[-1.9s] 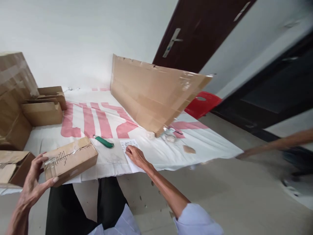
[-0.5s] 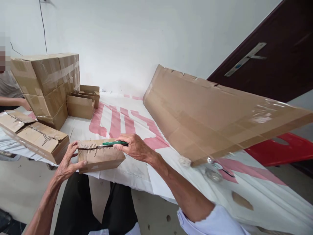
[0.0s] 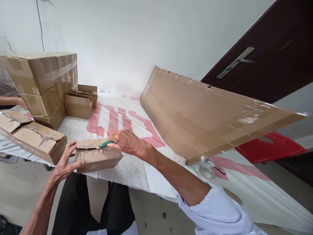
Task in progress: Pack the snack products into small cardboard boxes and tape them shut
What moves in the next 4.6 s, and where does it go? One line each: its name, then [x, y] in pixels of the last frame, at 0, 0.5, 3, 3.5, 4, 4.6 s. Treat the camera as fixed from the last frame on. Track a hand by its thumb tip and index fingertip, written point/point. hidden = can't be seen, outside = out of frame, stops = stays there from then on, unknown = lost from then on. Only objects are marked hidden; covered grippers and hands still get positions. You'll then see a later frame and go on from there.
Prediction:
green utility knife: [107, 144] [130, 144] stops
left hand: [84, 160]/[82, 147] [85, 163]/[81, 137] unknown
right hand: [105, 144]/[111, 145] [132, 146]/[131, 146] [152, 160]/[152, 163] [148, 161]/[148, 163] [149, 158]/[144, 160] [142, 152]/[138, 152]

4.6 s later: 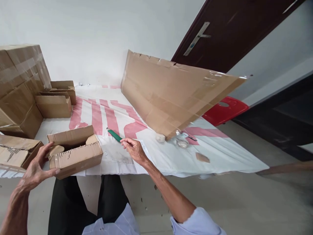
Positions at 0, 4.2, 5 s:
small cardboard box: [75, 154] hidden [83, 163]
right hand: [122, 142]/[120, 143] [150, 144]/[147, 144] [94, 184]/[97, 186]

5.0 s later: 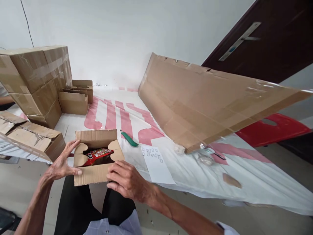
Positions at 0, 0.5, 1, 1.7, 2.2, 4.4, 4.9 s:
small cardboard box: [98, 157] [99, 158] [98, 158] [97, 155] [97, 155] hidden [86, 126]
red snack packet: [98, 156] [94, 157] [96, 139] [89, 118] [94, 118] [76, 107] [76, 107]
left hand: [81, 170]/[80, 140] [82, 171]/[80, 140] [86, 162]/[83, 133] [81, 125]/[79, 111] [88, 115]/[87, 117] [103, 180]/[105, 175] [95, 146]/[87, 144]
right hand: [107, 178]/[109, 181] [102, 151]/[102, 155] [108, 139]/[104, 139] [107, 121]/[107, 109] [100, 120]/[105, 123] unknown

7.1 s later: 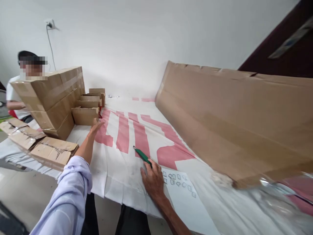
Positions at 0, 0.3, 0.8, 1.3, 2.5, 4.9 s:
small cardboard box: [55, 153] [57, 159] [87, 169] [88, 169] [92, 179] hidden
left hand: [108, 118]/[105, 117] [75, 151]/[82, 134] [94, 173]/[98, 147] [69, 190]/[70, 156] [99, 193]/[94, 159] unknown
right hand: [143, 168]/[141, 162] [143, 169]/[142, 162] [142, 168]/[142, 162] [143, 169]/[142, 163] [103, 168]/[99, 166] [177, 182]/[175, 185]

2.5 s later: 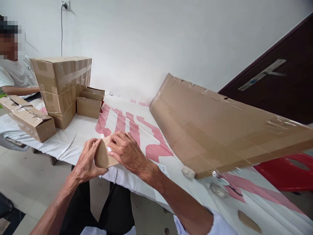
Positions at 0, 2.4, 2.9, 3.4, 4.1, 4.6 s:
green utility knife: [135, 147] [135, 147] [135, 147] [135, 147] [135, 146] [132, 138]
right hand: [109, 149]/[108, 146] [160, 169]/[158, 171] [155, 169]/[152, 173] [157, 170]/[153, 172] [136, 153]/[137, 152] [137, 142]/[134, 143]

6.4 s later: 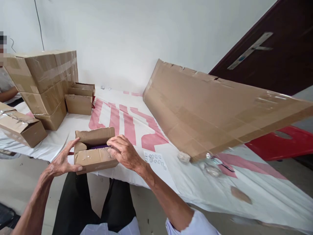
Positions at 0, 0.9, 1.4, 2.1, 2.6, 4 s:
small cardboard box: [96, 151] [97, 156] [101, 159] [102, 158] [101, 152] [102, 147]
purple plastic packet: [98, 147] [98, 147] [104, 157] [103, 155] [105, 132] [94, 100]
left hand: [82, 165]/[80, 138] [83, 173]/[81, 140] [85, 176]/[82, 143] [85, 174]/[83, 142] [91, 156]/[85, 129] [89, 101]/[90, 103]
right hand: [110, 148]/[106, 144] [103, 157]/[102, 157] [113, 148]/[113, 153] [106, 151]/[109, 154] [112, 123]/[111, 128] [102, 94]/[98, 96]

